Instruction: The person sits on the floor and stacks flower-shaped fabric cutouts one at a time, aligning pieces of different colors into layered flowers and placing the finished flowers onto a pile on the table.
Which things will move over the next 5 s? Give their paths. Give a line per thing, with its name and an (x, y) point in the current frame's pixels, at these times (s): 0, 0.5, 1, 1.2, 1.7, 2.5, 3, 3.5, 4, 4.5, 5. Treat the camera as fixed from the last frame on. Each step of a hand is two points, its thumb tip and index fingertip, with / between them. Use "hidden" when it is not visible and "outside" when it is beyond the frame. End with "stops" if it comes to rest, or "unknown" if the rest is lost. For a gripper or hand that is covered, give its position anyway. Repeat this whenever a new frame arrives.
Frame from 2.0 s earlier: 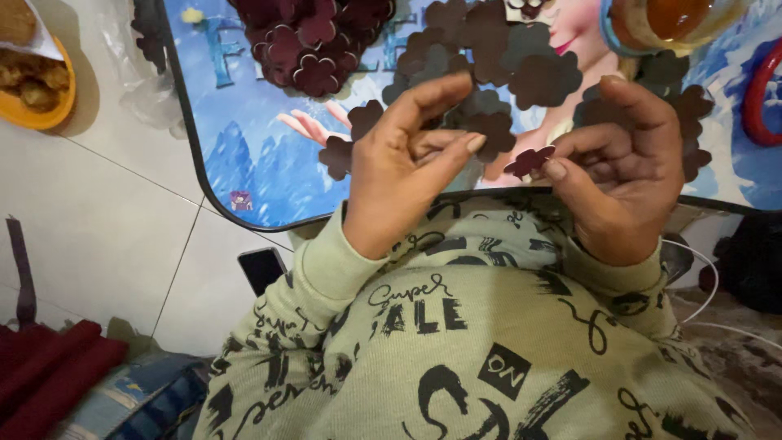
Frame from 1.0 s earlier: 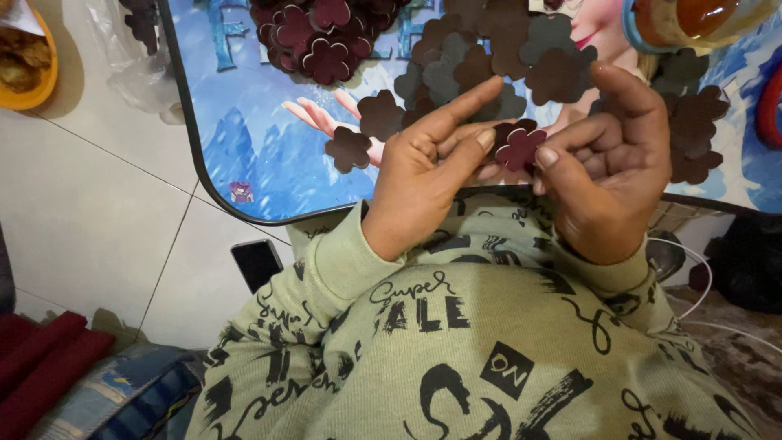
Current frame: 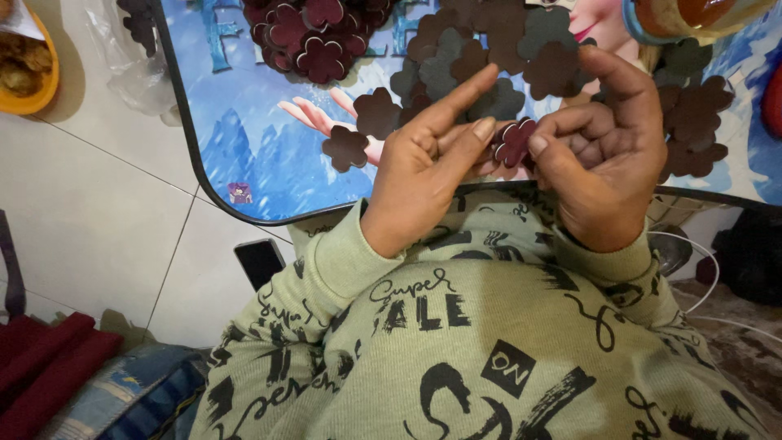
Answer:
dark brown flower cutout: (510, 142) (511, 140) (508, 138) (507, 137) (507, 138) (507, 140) (501, 133) (504, 127) (504, 133) stops
small maroon flower cutout with white back: (514, 143) (514, 142) (512, 140) (510, 139) (511, 141) (510, 143) (504, 135) (506, 129) (507, 135) stops
left hand: (485, 132)/(491, 70) (501, 146)/(486, 66) (498, 141)/(483, 64) (492, 140)/(478, 64) (498, 144)/(483, 72) (505, 146)/(484, 64) (499, 135)/(476, 55) (502, 131)/(483, 58) (506, 137)/(498, 77) stops
right hand: (546, 138)/(593, 60) (542, 138)/(593, 59) (543, 137)/(592, 64) (561, 129)/(606, 56) (537, 139)/(597, 52) (538, 138)/(597, 58) (517, 168)/(601, 61) (521, 151)/(602, 61) (536, 141)/(603, 49) (540, 139)/(602, 56) (532, 138)/(604, 54)

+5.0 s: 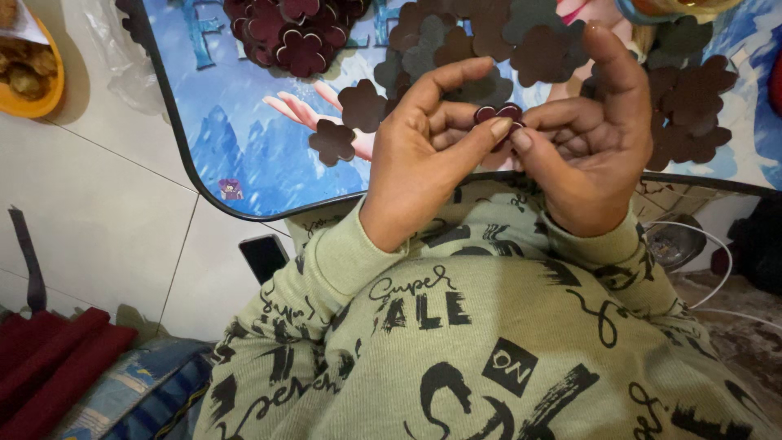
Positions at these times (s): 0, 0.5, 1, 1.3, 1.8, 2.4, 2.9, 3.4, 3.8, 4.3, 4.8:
dark brown flower cutout: (497, 123) (504, 122) (503, 122) (502, 122) (500, 123) (494, 114) (488, 97) (481, 93) (482, 88) (494, 103) hidden
small maroon flower cutout with white back: (500, 126) (507, 125) (506, 125) (505, 124) (503, 125) (496, 117) (489, 100) (483, 96) (483, 90) (498, 100) (501, 163)
left hand: (497, 128)/(484, 64) (494, 124)/(480, 62) (495, 124)/(478, 59) (498, 132)/(483, 58) (494, 132)/(468, 46) (494, 124)/(492, 62) (485, 107)/(480, 55) (485, 105)/(482, 54) (485, 104)/(482, 53) (479, 103)/(479, 61) (479, 149)/(490, 104)
right hand: (528, 126)/(601, 36) (534, 124)/(608, 36) (538, 122)/(609, 33) (539, 121)/(611, 32) (538, 123)/(612, 33) (534, 119)/(605, 26) (544, 102)/(623, 13) (530, 99)/(606, 23) (524, 99)/(603, 24) (513, 102)/(601, 16) (519, 165)/(606, 88)

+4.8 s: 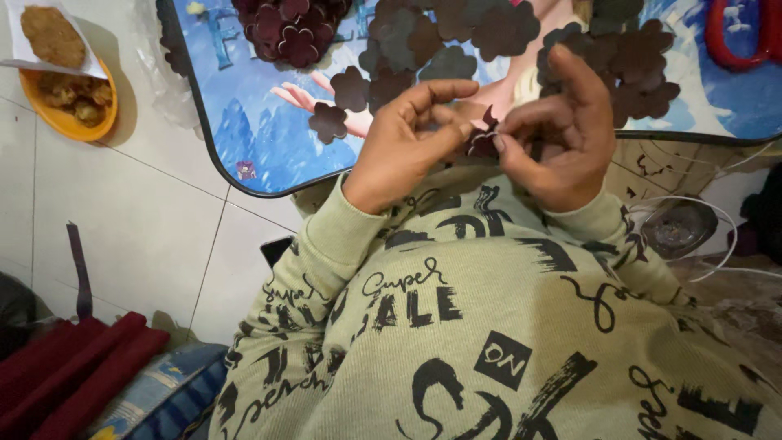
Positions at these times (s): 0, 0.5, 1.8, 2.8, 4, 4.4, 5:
small maroon flower cutout with white back: (484, 142) (719, 116) (540, 102) (522, 108) (503, 104) (488, 100) (485, 102)
left hand: (462, 129)/(470, 91) (520, 88)/(517, 35) (457, 99)/(449, 75) (424, 57)/(433, 57) (484, 104)/(479, 72) (466, 100)/(458, 61) (468, 111)/(459, 63)
right hand: (502, 144)/(566, 62) (749, 122)/(767, 113) (565, 103)/(641, 30) (548, 107)/(618, 29) (512, 125)/(525, 121) outside (580, 17)/outside

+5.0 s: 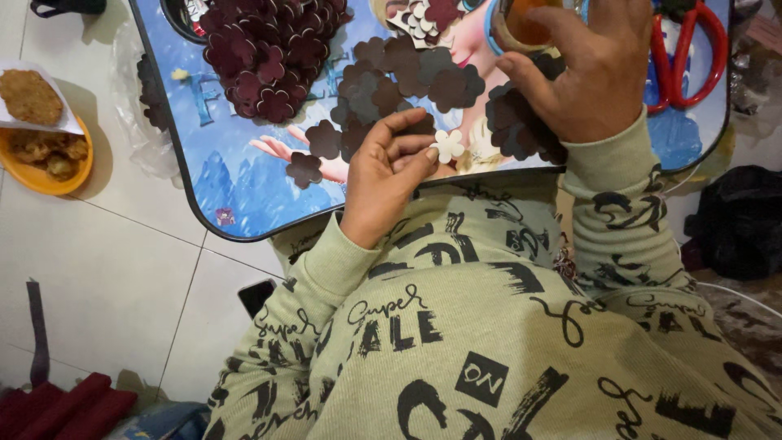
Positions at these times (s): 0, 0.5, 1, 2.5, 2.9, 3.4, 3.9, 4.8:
small maroon flower cutout with white back: (447, 145) (445, 143) (447, 140) (456, 172) (457, 189) (458, 178) (450, 174) (463, 155)
left hand: (433, 154)/(421, 113) (429, 149)/(420, 112) (430, 146)/(421, 111) (437, 171)/(438, 136) (439, 184)/(439, 164) (442, 143)/(432, 127) (425, 124)/(417, 118) (395, 128)/(397, 115)
right hand: (519, 75)/(544, 36) (528, 83)/(554, 31) (519, 103)/(551, 57) (478, 170)/(501, 130) (480, 191)/(506, 140) (479, 181)/(496, 126) (465, 177)/(477, 118) (485, 155)/(514, 78)

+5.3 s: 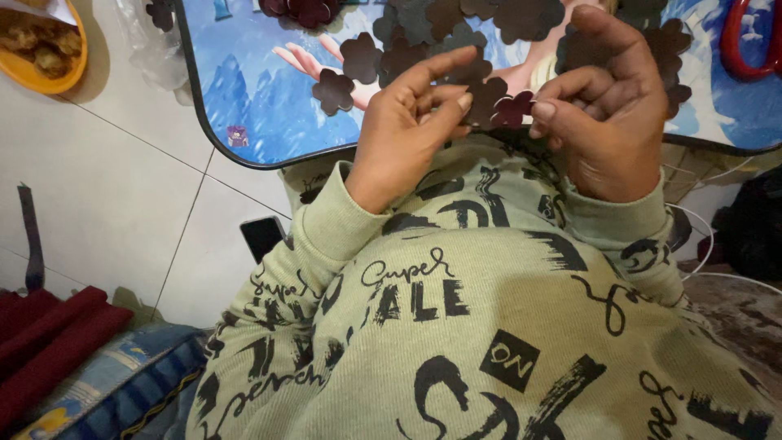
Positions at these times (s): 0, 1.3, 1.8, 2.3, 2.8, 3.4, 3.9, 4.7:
small maroon flower cutout with white back: (514, 110) (497, 103) (493, 104) (489, 105) (490, 108) stops
left hand: (466, 101)/(468, 53) (486, 119)/(474, 54) (479, 116)/(471, 54) (477, 112)/(468, 53) (476, 116)/(469, 55) (477, 114)/(472, 56) (479, 115)/(475, 67) (479, 115)/(472, 65)
right hand: (547, 104)/(584, 21) (523, 101)/(561, 30) (519, 103)/(559, 20) (515, 106)/(555, 25) (532, 102)/(560, 30) (509, 109)/(548, 30) (502, 107)/(543, 24) (539, 89)/(552, 28)

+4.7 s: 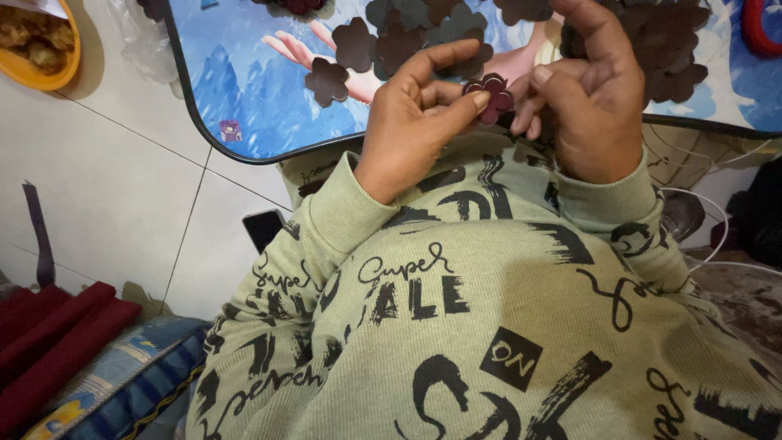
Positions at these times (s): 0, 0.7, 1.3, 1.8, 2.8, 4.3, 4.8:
dark brown flower cutout: (487, 95) (495, 84) (494, 94) (485, 59) hidden hidden hidden
small maroon flower cutout with white back: (490, 98) (495, 86) (495, 91) (486, 57) outside stops
small white-backed flower cutout: hidden hidden hidden hidden hidden outside (520, 51)
left hand: (480, 101)/(473, 48) (485, 118)/(466, 27) (500, 110)/(488, 31) (497, 74)/(494, 19) outside outside (506, 44)/outside
right hand: (544, 72)/(558, 6) (513, 87)/outside (519, 92)/outside (548, 69)/outside outside (583, 67)/(590, 33) (554, 72)/(537, 50)

